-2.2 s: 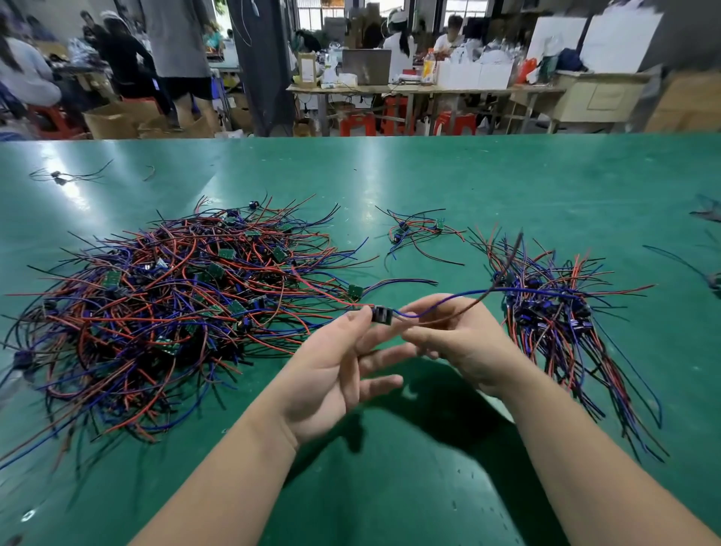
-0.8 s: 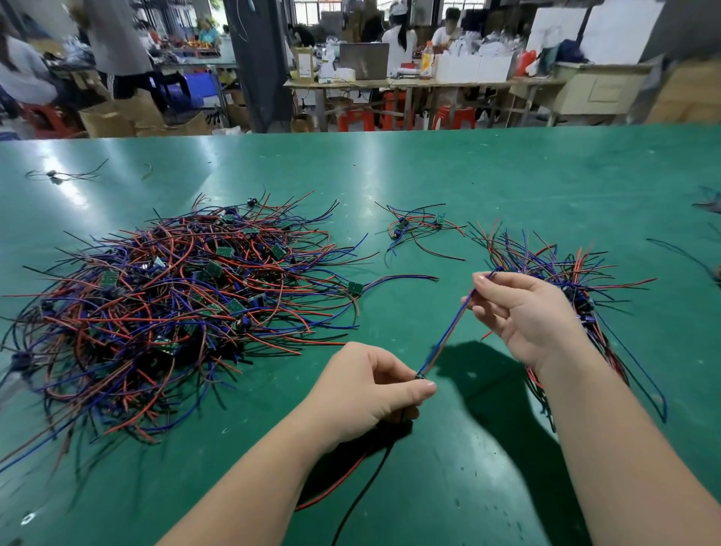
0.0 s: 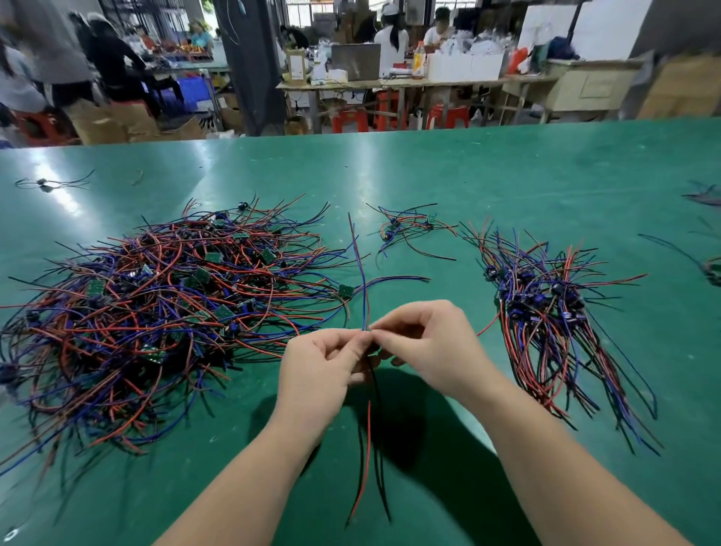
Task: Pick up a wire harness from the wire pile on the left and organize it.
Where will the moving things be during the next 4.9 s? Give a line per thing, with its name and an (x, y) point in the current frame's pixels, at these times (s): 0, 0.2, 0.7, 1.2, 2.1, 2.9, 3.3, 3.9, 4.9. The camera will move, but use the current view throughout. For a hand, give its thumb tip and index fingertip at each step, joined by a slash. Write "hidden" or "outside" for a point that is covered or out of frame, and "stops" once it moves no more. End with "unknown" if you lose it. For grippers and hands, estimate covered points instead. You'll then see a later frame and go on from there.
wire harness with small circuit board: (367, 340) (374, 336) (548, 297) hidden hidden hidden hidden hidden hidden
wire harness with small circuit board: hidden hidden hidden (321, 318) (392, 317) (397, 348) (379, 346) (401, 404) (390, 319)
left hand: (368, 338)/(372, 339) (366, 344)/(381, 329) (334, 338)/(335, 321) (326, 315)/(335, 309) (379, 330)/(390, 342) (392, 365)/(388, 364) (391, 354)/(384, 356) (413, 399)/(420, 400) (393, 349)/(388, 317)
right hand: (371, 335)/(367, 335) (373, 336)/(368, 328) (547, 284)/(556, 271) (402, 330)/(389, 318) (417, 278)/(408, 281) (404, 307)/(397, 308) (388, 321)/(388, 322) (449, 277)/(452, 281) (400, 297)/(401, 295)

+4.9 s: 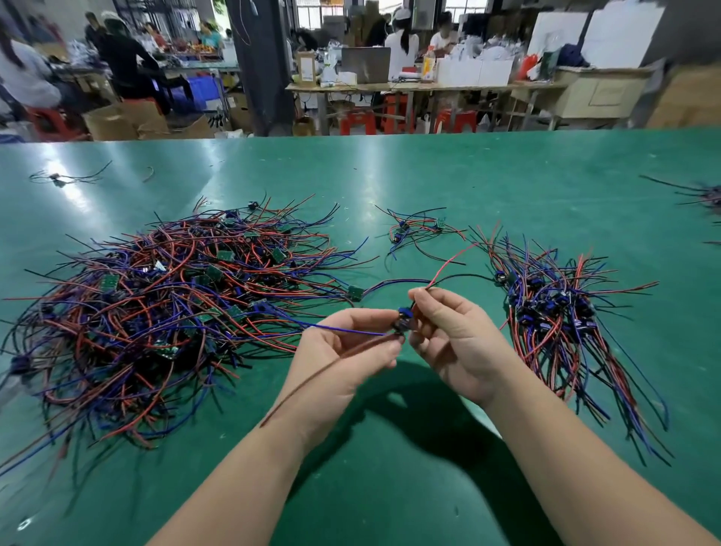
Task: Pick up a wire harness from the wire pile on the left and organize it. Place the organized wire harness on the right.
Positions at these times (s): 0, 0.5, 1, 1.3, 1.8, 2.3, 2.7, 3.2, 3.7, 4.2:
wire harness with small circuit board: (403, 322) (419, 336) (407, 378) (393, 366) (424, 301) (525, 307) hidden hidden hidden hidden
wire harness with small circuit board: (355, 294) (355, 294) (355, 294) (355, 294) (355, 294) (355, 294) (355, 294) (355, 294) (376, 236) (383, 340)
left hand: (405, 352)/(402, 320) (382, 332)/(392, 331) (424, 380)/(420, 396) (406, 362)/(400, 380) (361, 320)/(375, 335) (342, 332)/(342, 325) (359, 324)/(363, 315) (359, 298)/(360, 254) (376, 241)/(376, 230) (379, 334)/(393, 347)
right hand: (413, 300)/(414, 298) (409, 311)/(406, 310) (471, 274)/(482, 282) (483, 274)/(500, 282) (417, 293)/(420, 287) (522, 308)/(527, 291) (386, 360)/(370, 339) (387, 352)/(378, 342) (388, 344)/(381, 339) (384, 326)/(383, 337)

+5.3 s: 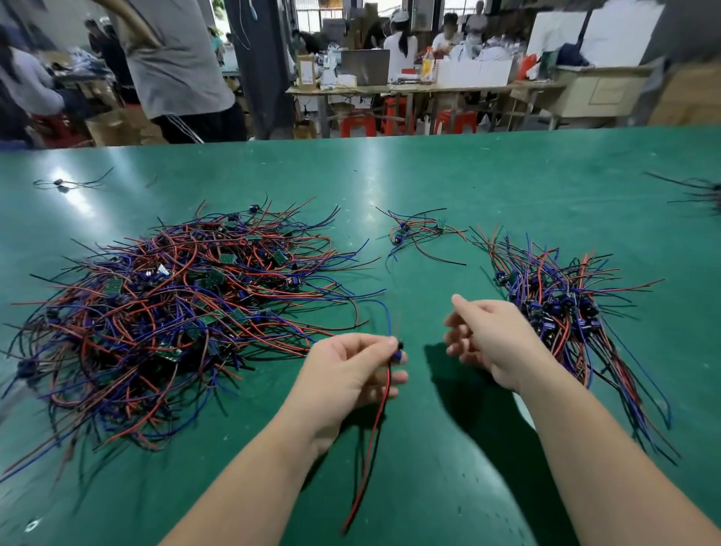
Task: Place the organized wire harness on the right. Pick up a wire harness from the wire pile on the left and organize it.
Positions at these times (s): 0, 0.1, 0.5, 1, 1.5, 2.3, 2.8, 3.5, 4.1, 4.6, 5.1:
wire harness with small circuit board: (397, 352) (380, 329) (369, 310) (424, 289) (408, 364) (380, 339) (514, 251) hidden hidden hidden hidden
wire harness with small circuit board: hidden hidden hidden hidden hidden hidden hidden (374, 319) (382, 315) (378, 311) (410, 332)
left hand: (395, 343)/(399, 349) (374, 322)/(382, 326) (361, 312)/(377, 312) (406, 340)/(386, 291) (415, 359)/(414, 378) (383, 326)/(384, 342) (336, 335)/(349, 317) (366, 328)/(377, 313) (381, 334)/(376, 295) (378, 317)/(393, 320) (405, 348)/(406, 330)
right hand: (447, 304)/(445, 323) (412, 342)/(415, 341) (385, 326)/(387, 314) (438, 285)/(422, 266) (404, 347)/(409, 331) (379, 329)/(393, 327) (511, 255)/(510, 252) (378, 357)/(367, 332) (409, 307)/(387, 304) (397, 314)/(377, 312) (406, 313)/(403, 306)

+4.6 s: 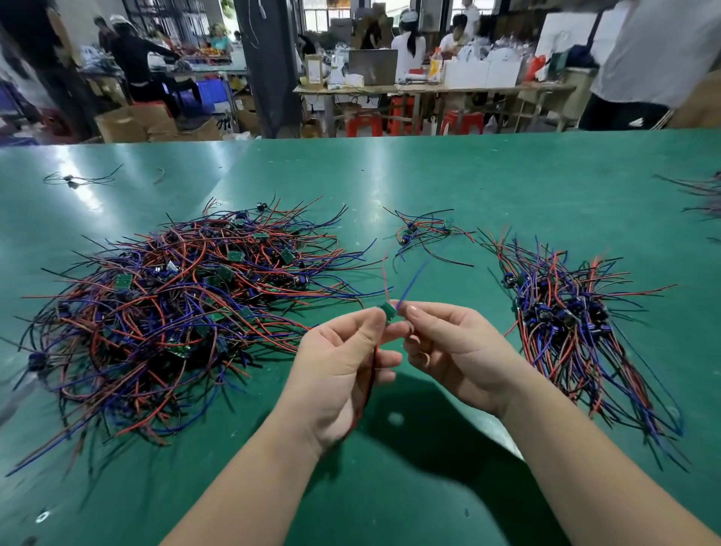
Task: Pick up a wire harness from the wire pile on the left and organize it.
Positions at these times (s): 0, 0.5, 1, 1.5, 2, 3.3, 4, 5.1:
wire harness with small circuit board: (388, 311) (419, 332) (404, 358) (445, 421) (380, 314) (412, 357) (411, 366) (515, 282)
left hand: (388, 317)/(403, 320) (413, 349)/(415, 330) (421, 363)/(412, 368) (455, 429)/(443, 429) (378, 315)/(370, 315) (420, 359)/(414, 358) (417, 371)/(413, 368) (324, 330)/(326, 327)
right hand: (407, 315)/(387, 312) (415, 314)/(412, 307) (393, 342)/(400, 334) (465, 291)/(467, 294) (391, 353)/(399, 327) (398, 339)/(394, 325) (528, 286)/(529, 275) (512, 288)/(509, 273)

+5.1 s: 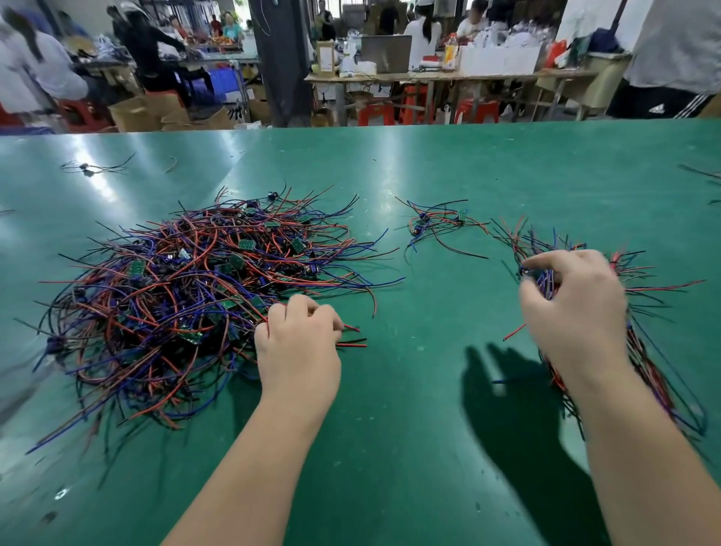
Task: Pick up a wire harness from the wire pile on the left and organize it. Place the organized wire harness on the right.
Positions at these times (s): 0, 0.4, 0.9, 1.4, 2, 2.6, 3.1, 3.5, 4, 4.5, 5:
wire harness with small circuit board: hidden (419, 349) (407, 342) (420, 338) (410, 346) (426, 351) (439, 369) (442, 372) (422, 337) (405, 304) (471, 312)
left hand: (335, 320)/(337, 316) (427, 348)/(453, 340) (362, 305)/(373, 287) (417, 323)/(440, 350) (434, 358)/(396, 330) (427, 354)/(432, 356) (448, 374)/(439, 374) (451, 381)/(440, 376) (425, 330)/(435, 326) (409, 307)/(394, 307) (408, 360)/(451, 345)
right hand: (529, 280)/(526, 265) (399, 334)/(391, 278) (419, 315)/(420, 303) (432, 305)/(431, 284) (407, 343)/(411, 346) (419, 333)/(422, 330) (483, 292)/(487, 291) (497, 275)/(503, 275) (498, 270)/(494, 256) (418, 312)/(415, 306) (460, 286)/(448, 283)

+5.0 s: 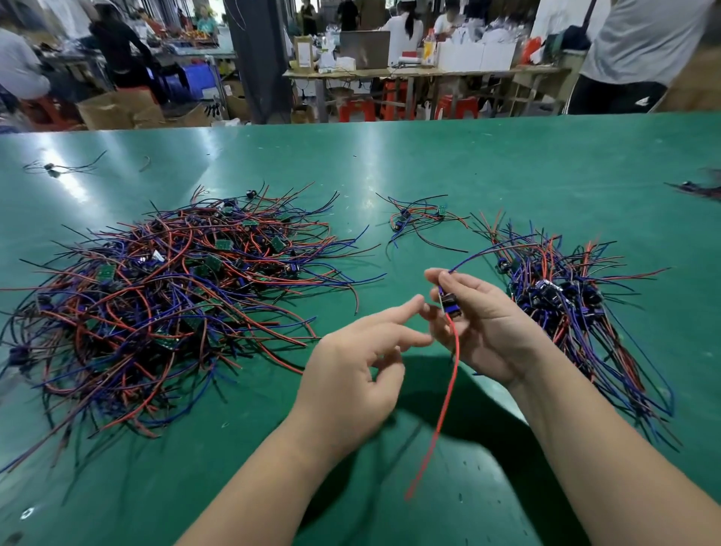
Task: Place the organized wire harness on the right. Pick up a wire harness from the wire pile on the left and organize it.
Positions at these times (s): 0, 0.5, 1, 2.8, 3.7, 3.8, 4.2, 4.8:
wire harness with small circuit board: (449, 305) (400, 351) (427, 391) hidden hidden hidden hidden hidden
wire harness with small circuit board: hidden hidden hidden (346, 324) (406, 333) (391, 324) (398, 330) (437, 375)
left hand: (389, 354)/(431, 338) (419, 348)/(414, 361) (448, 397)/(434, 406) (446, 357)/(465, 328) (401, 326)/(419, 334) (400, 334)/(401, 324) (406, 340)/(404, 335) (445, 389)/(440, 382)
right hand: (439, 279)/(427, 276) (397, 309)/(400, 317) (480, 258)/(473, 278) (365, 326)/(358, 309) (422, 288)/(404, 267) (408, 309)/(394, 293) (390, 323)/(398, 323) (505, 256)/(507, 258)

